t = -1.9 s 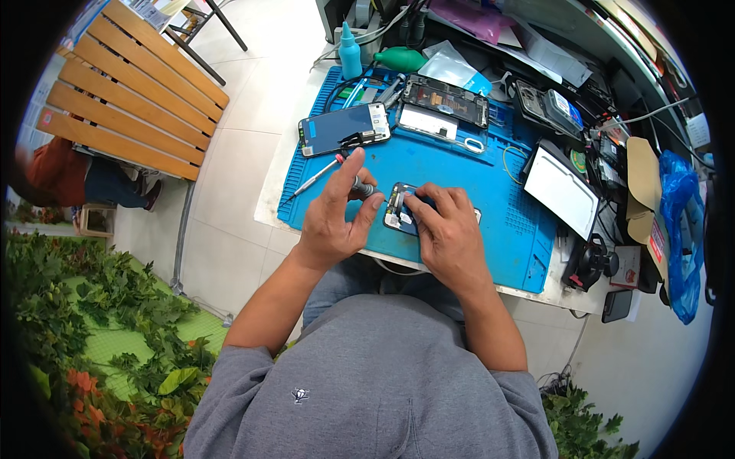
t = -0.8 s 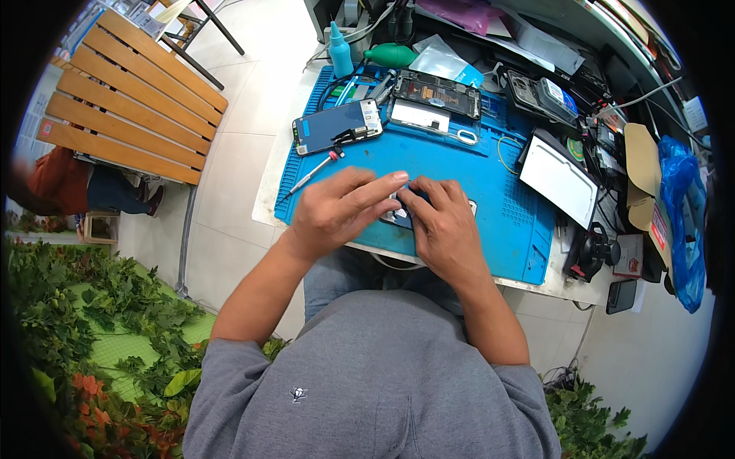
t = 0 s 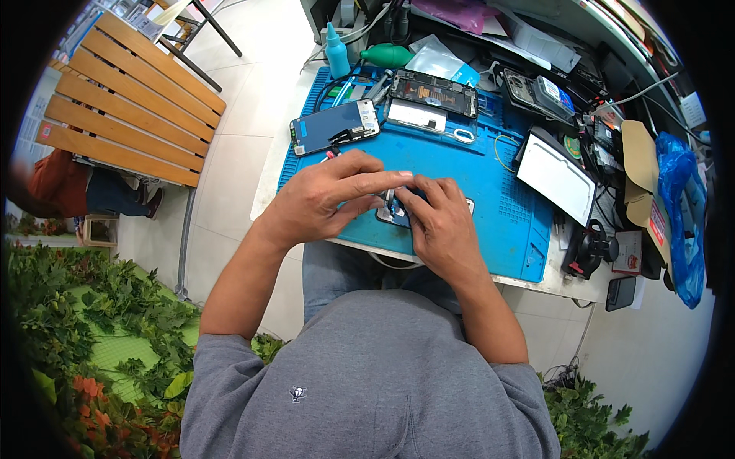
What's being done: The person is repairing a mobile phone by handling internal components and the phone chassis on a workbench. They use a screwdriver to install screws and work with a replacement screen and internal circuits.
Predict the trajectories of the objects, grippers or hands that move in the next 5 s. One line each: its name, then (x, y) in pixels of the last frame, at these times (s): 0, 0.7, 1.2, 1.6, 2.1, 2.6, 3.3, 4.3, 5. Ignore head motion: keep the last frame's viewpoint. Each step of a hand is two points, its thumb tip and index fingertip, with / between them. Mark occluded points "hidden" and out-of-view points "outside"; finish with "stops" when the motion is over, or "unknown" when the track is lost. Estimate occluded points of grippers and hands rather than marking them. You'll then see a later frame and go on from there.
gray precision screwdriver: (388, 195) (388, 194) (386, 187) (387, 195) (388, 194) (389, 195) (388, 192) (358, 162) (365, 147)
left hand: (375, 203)/(407, 178) (381, 204)/(408, 177) (382, 202)/(398, 167) (381, 208)/(405, 177) (373, 200)/(406, 173) (379, 209)/(409, 174) (373, 203)/(405, 174) (365, 180)/(364, 131) (377, 174)/(368, 118)

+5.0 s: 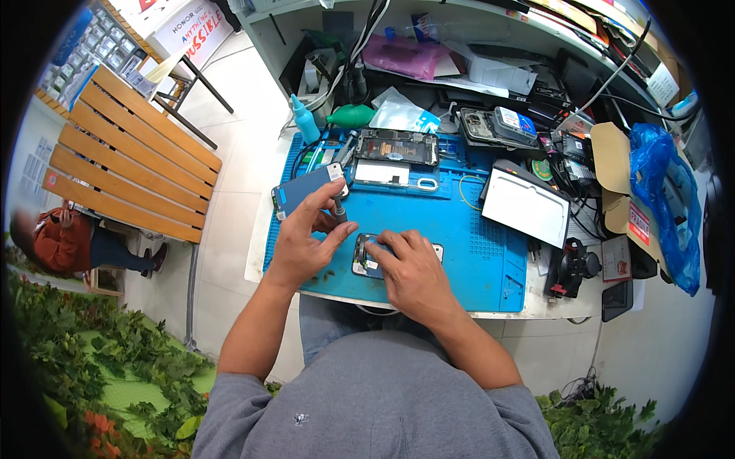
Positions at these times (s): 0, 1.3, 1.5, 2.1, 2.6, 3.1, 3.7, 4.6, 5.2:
gray precision screwdriver: (339, 209) (309, 243) (309, 243) (313, 243) (339, 153) (366, 137) (367, 138) (314, 218) (318, 219)
silver screwdriver with red cap: hidden (284, 216) (297, 228) (287, 246) stops
left hand: (352, 232)/(337, 182) (280, 235)/(287, 217) (284, 240)/(294, 226) (309, 257)/(309, 233) (348, 173)/(340, 147) (375, 151)/(359, 105) (374, 154)/(363, 109) (320, 224)/(293, 188) (322, 227)/(296, 189)

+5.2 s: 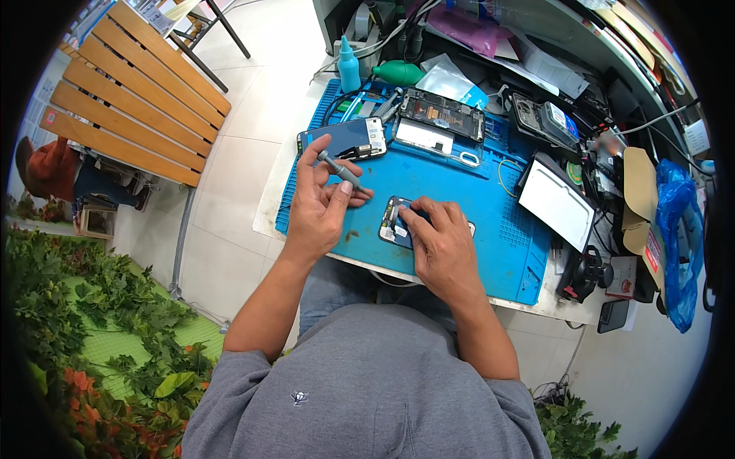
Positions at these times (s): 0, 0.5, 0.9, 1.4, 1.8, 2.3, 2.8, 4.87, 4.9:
gray precision screwdriver: (345, 173) (350, 177) (350, 177) (380, 151) (387, 155) (386, 155) (355, 203) stops
silver screwdriver with red cap: (308, 199) (308, 199) (308, 199) (308, 199) (308, 199) (308, 199) hidden (317, 175) (316, 174)
left hand: (348, 182)/(325, 137) (354, 188)/(325, 135) (354, 186)/(329, 136) (396, 167)/(375, 120) (405, 169)/(388, 127) (405, 169)/(386, 126) (358, 213)/(375, 165) (321, 182)/(330, 163) (321, 180)/(329, 163)

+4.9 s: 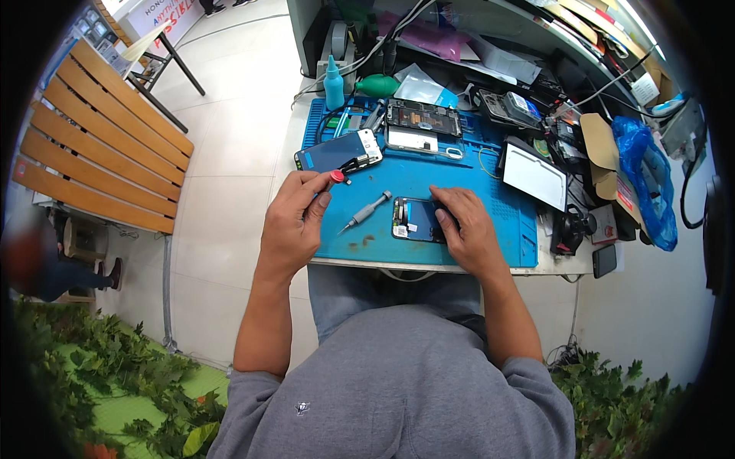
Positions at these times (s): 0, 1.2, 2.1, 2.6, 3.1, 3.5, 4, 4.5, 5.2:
silver screwdriver with red cap: (325, 188) (358, 161) (386, 160) (386, 159) (385, 159) (386, 158) (370, 178) (378, 180) (402, 193)
left hand: (329, 194)/(334, 176) (372, 171)/(356, 143) (396, 171)/(368, 129) (395, 170)/(370, 126) (395, 170)/(371, 125) (396, 170)/(372, 125) (381, 189)/(349, 145) (388, 193)/(365, 146) (403, 206)/(417, 171)
right hand: (441, 213)/(434, 189) (434, 223)/(429, 202) (432, 225)/(427, 205) unknown

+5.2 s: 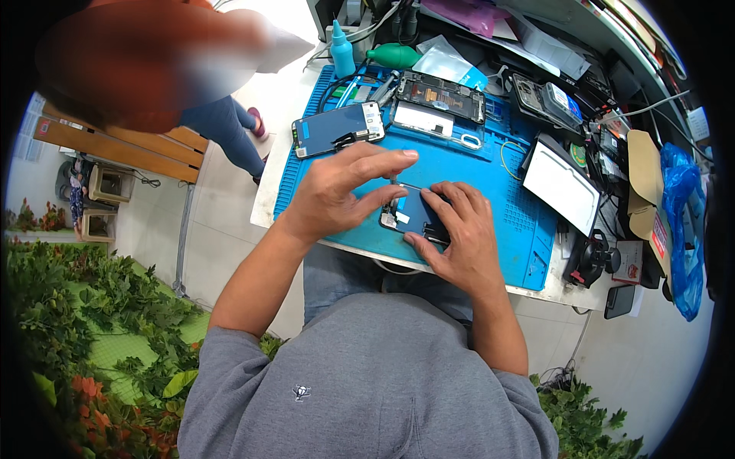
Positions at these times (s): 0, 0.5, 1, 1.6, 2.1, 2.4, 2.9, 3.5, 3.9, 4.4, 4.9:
silver screwdriver with red cap: (393, 179) (393, 176) (390, 177) (389, 171) (390, 139) (425, 81) (431, 83) (422, 88) (346, 162) (346, 174) (348, 178)
left hand: (397, 193)/(412, 156) (397, 183)/(416, 151) (392, 181)/(406, 148) (386, 181)/(401, 146) (390, 150)/(396, 98) (427, 98)/(427, 40) (434, 101)/(439, 47) (427, 105)/(424, 43) (366, 180)/(326, 116) (363, 189)/(320, 133) (363, 194)/(322, 139)

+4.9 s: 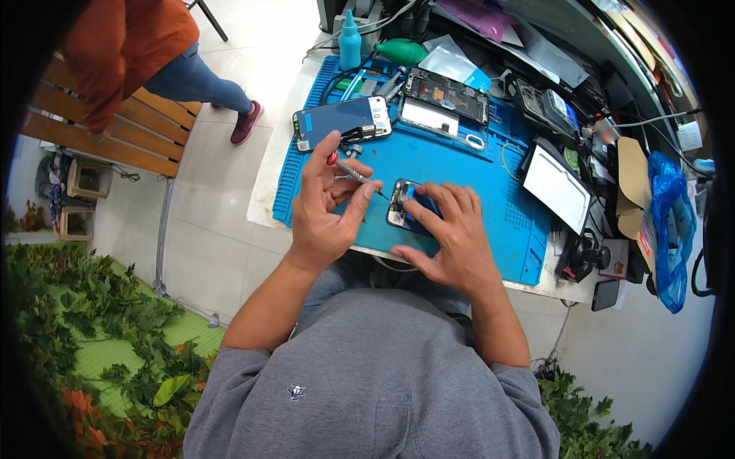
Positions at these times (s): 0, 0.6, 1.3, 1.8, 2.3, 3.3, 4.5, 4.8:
silver screwdriver with red cap: (355, 174) (366, 180) (362, 180) (366, 180) (363, 179) (356, 175) (324, 169) (313, 161)
left hand: (369, 191)/(331, 132) (380, 198)/(348, 140) (373, 195)/(336, 136) (379, 197)/(348, 138) unknown
right hand: (396, 250)/(407, 204) (402, 243)/(411, 200) (399, 245)/(409, 199) (398, 246)/(409, 200) (398, 246)/(409, 200) (399, 244)/(410, 200) (408, 232)/(414, 196) (410, 232)/(422, 186)

